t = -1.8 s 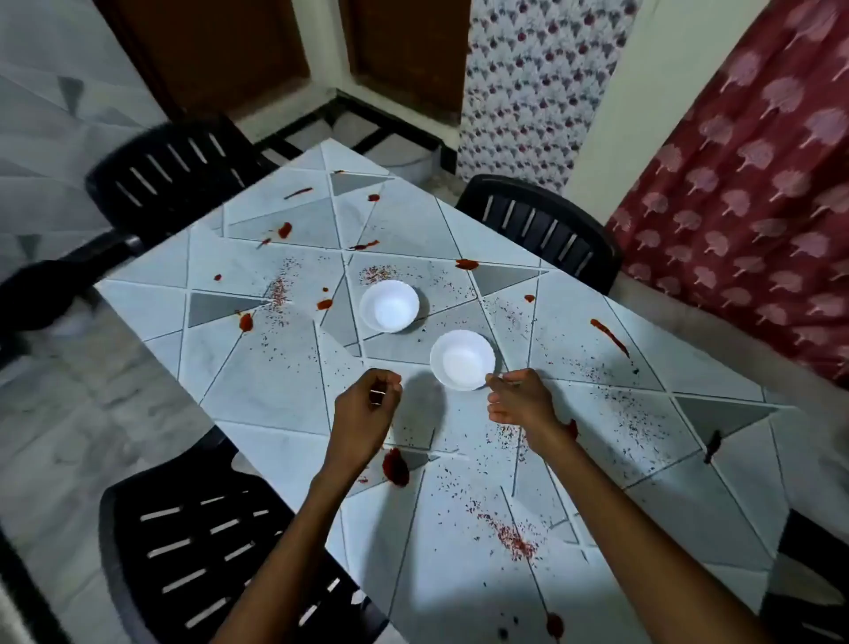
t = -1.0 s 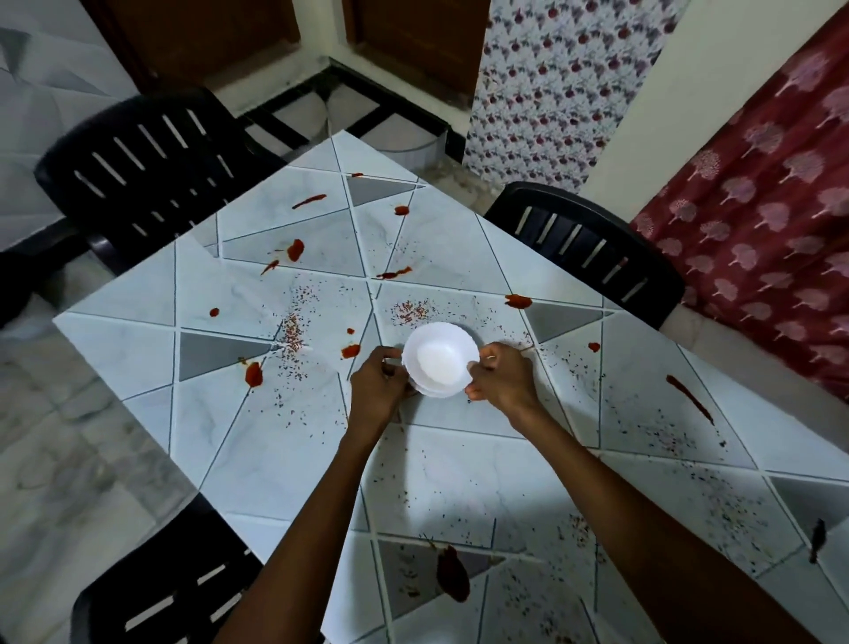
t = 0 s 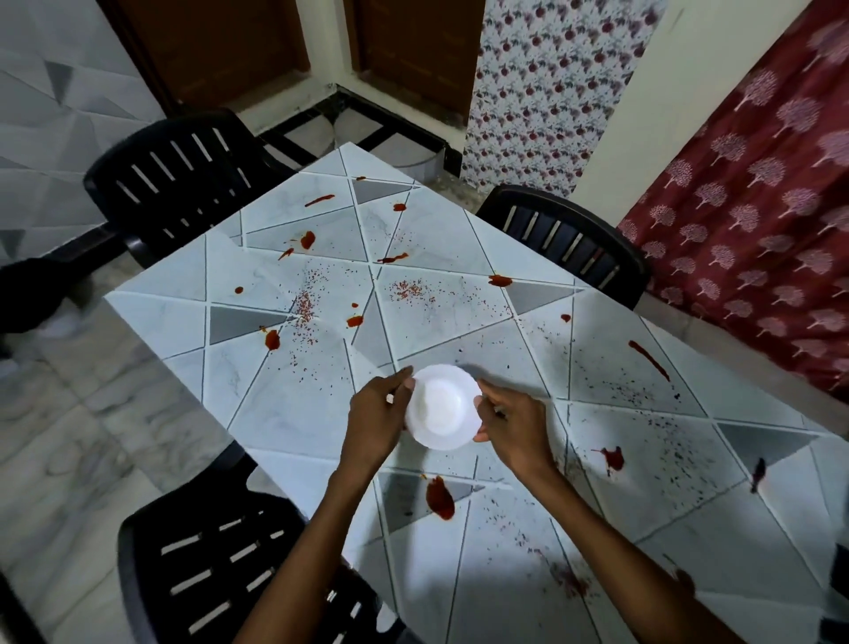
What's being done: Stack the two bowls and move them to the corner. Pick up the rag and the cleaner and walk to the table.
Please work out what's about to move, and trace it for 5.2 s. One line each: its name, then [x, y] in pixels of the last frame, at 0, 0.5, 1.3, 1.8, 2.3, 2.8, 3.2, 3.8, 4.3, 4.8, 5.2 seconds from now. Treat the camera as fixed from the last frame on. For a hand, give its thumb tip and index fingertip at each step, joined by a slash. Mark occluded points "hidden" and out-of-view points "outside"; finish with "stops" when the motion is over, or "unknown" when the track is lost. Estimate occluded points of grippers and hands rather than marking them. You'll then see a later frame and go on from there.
white bowl: [443, 406] [437, 639] outside outside outside outside outside outside stops
white bowl: [443, 410] outside outside outside outside outside outside outside stops
left hand: [412, 380]/[411, 369] [381, 625]/[390, 598] outside outside outside outside outside outside outside outside outside
right hand: [481, 400]/[477, 376] [489, 599]/[470, 563] outside outside outside outside outside outside outside outside outside

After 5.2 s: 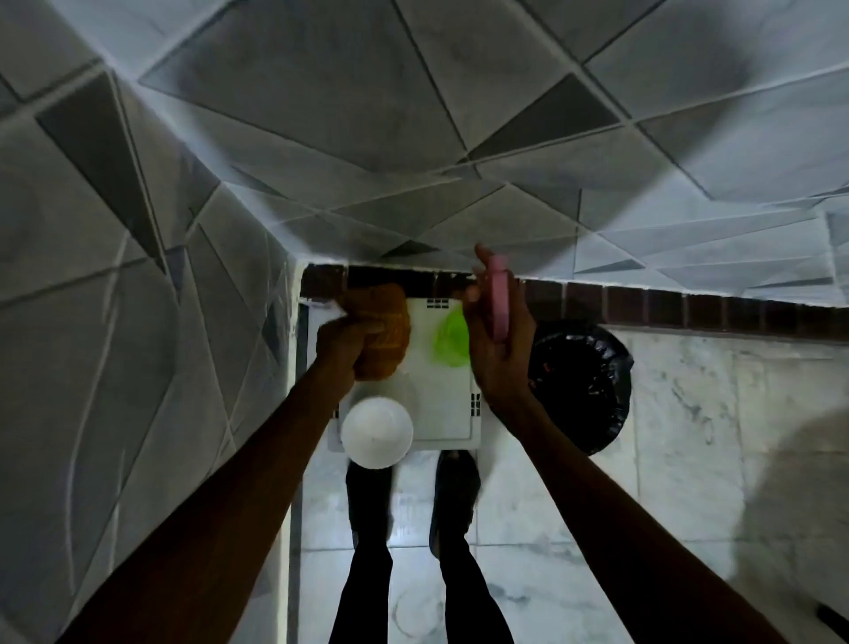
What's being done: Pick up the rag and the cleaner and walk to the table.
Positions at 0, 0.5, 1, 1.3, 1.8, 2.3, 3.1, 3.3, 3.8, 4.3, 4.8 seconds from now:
orange rag: [377, 329] [587, 447] hidden hidden hidden hidden hidden hidden hidden hidden hidden
green spray bottle with pink nozzle: [464, 329] outside hidden hidden hidden hidden hidden hidden hidden hidden hidden
left hand: [380, 326]/[374, 323] [585, 425]/[603, 374] unknown

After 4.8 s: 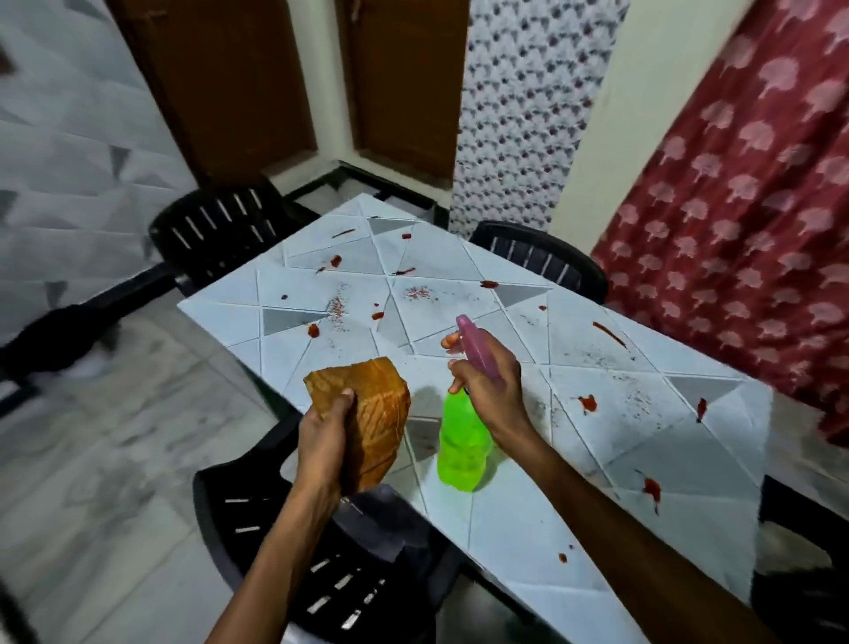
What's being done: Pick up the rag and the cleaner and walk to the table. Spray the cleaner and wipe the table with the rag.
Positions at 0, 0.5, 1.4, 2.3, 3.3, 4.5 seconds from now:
orange rag: [363, 417] [318, 374] [411, 382] [743, 486] [605, 395] [568, 356]
green spray bottle with pink nozzle: [464, 428] [374, 310] [362, 315] stops
left hand: [349, 387]/[356, 398] [306, 354]/[313, 358] [401, 349]/[408, 357] [719, 445]/[710, 444] [561, 364]/[556, 352] [508, 346]/[505, 333]
right hand: [456, 364]/[455, 328] [351, 249]/[359, 247] [442, 343]/[426, 365] [775, 462]/[766, 454] [608, 384]/[607, 368] [568, 341]/[562, 330]

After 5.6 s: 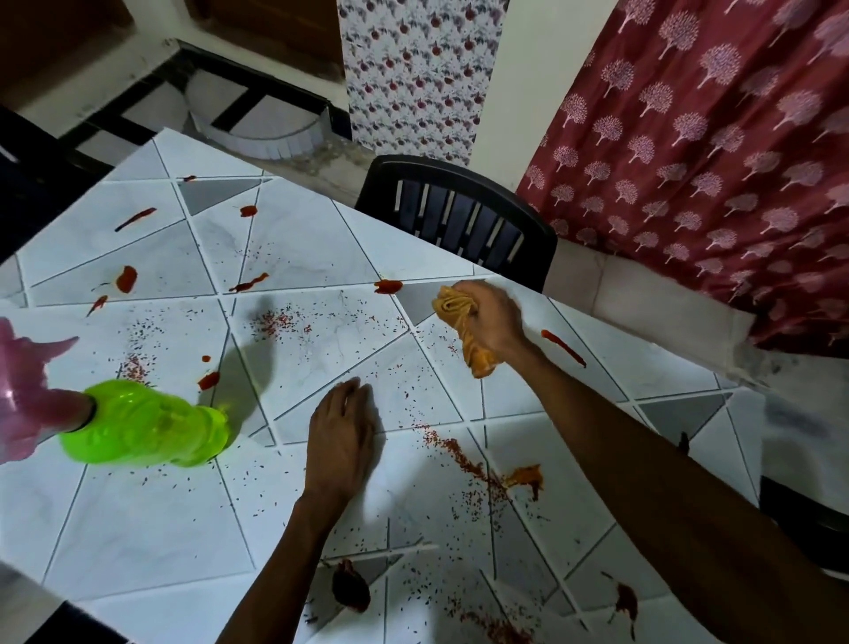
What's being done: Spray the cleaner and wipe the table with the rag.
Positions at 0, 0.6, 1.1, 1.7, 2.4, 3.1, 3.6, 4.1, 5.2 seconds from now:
orange rag: [463, 328] [536, 427] [633, 387] [473, 423] [436, 449] outside [656, 621] [417, 462] [383, 464]
left hand: [374, 424]/[365, 392] [413, 407]/[406, 377] [438, 406]/[427, 380] [378, 425]/[373, 393] [362, 468]/[358, 427] [498, 619]/[468, 540] [501, 617]/[470, 549] [361, 499]/[343, 460] [338, 514]/[335, 474]
right hand: [466, 318]/[454, 293] [553, 409]/[533, 377] [625, 353]/[627, 354] [483, 405]/[471, 373] [441, 430]/[426, 398] outside/[758, 614] [676, 605]/[675, 572] [422, 442]/[429, 411] [394, 447]/[389, 414]

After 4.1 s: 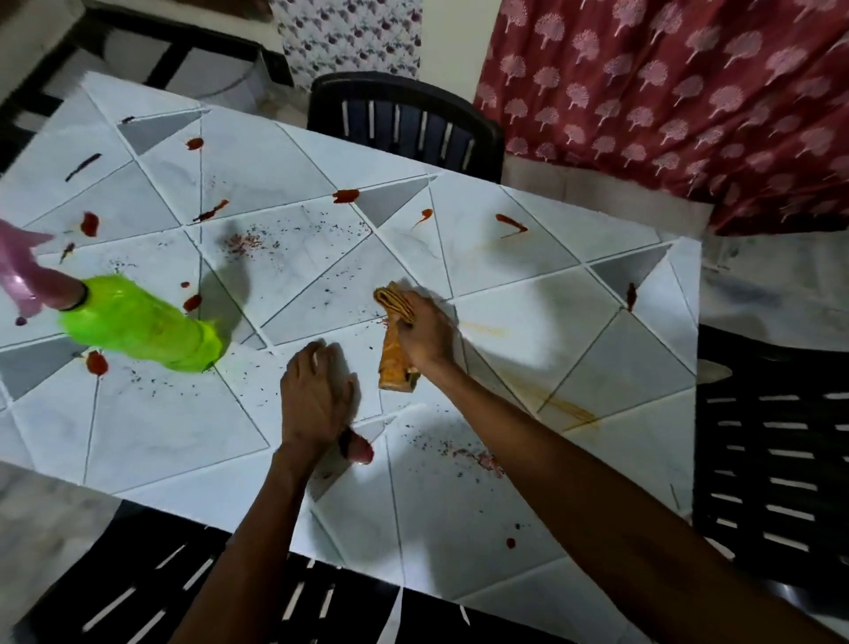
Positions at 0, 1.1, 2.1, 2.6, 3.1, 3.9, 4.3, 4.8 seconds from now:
orange rag: [395, 339] [365, 343] [685, 565] [539, 490] [359, 390] [340, 368] [516, 476] [587, 582]
left hand: [351, 376]/[330, 350] [331, 385]/[324, 359] [492, 528]/[471, 478] [436, 497]/[431, 471] [303, 401]/[295, 380] [291, 445]/[287, 404] [355, 501]/[367, 465] [425, 586]/[431, 549]
right hand: [397, 319]/[399, 294] [372, 326]/[363, 301] [704, 550]/[709, 524] [550, 477]/[561, 448] [368, 373]/[384, 344] [358, 356]/[356, 319] [528, 471]/[534, 436] [587, 582]/[615, 542]

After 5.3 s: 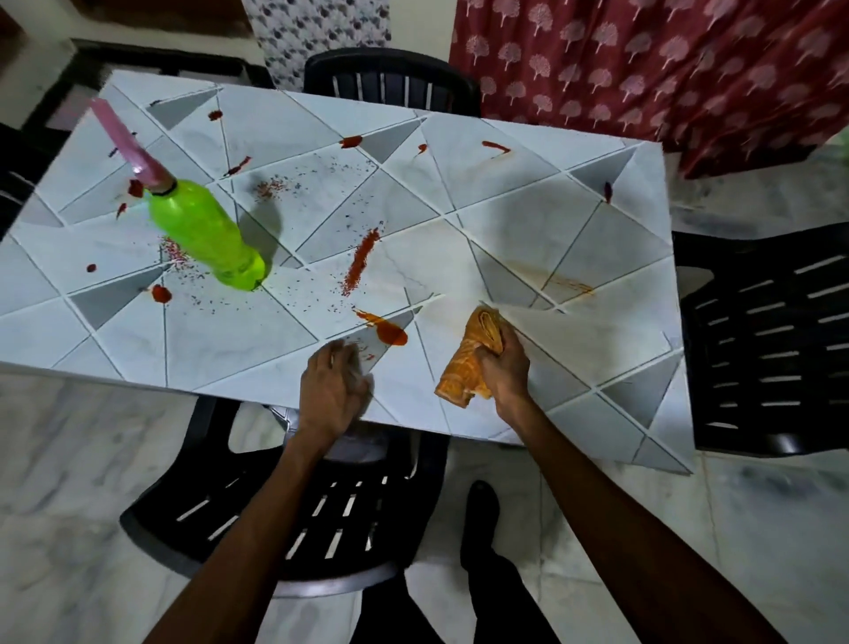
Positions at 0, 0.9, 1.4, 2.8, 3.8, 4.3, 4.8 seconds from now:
orange rag: [470, 356] [354, 314] [420, 358] [477, 216] [546, 184] [386, 211] [429, 149]
left hand: [370, 379]/[352, 354] [285, 352]/[278, 325] [318, 374]/[308, 341] [419, 294]/[406, 270] [419, 229]/[405, 220] [361, 241]/[336, 231] [331, 255]/[318, 249]
right hand: [480, 350]/[493, 324] [370, 312]/[375, 284] [433, 362]/[439, 338] [489, 203]/[483, 187] [546, 158]/[543, 165] [387, 197]/[373, 178] [419, 127]/[425, 119]

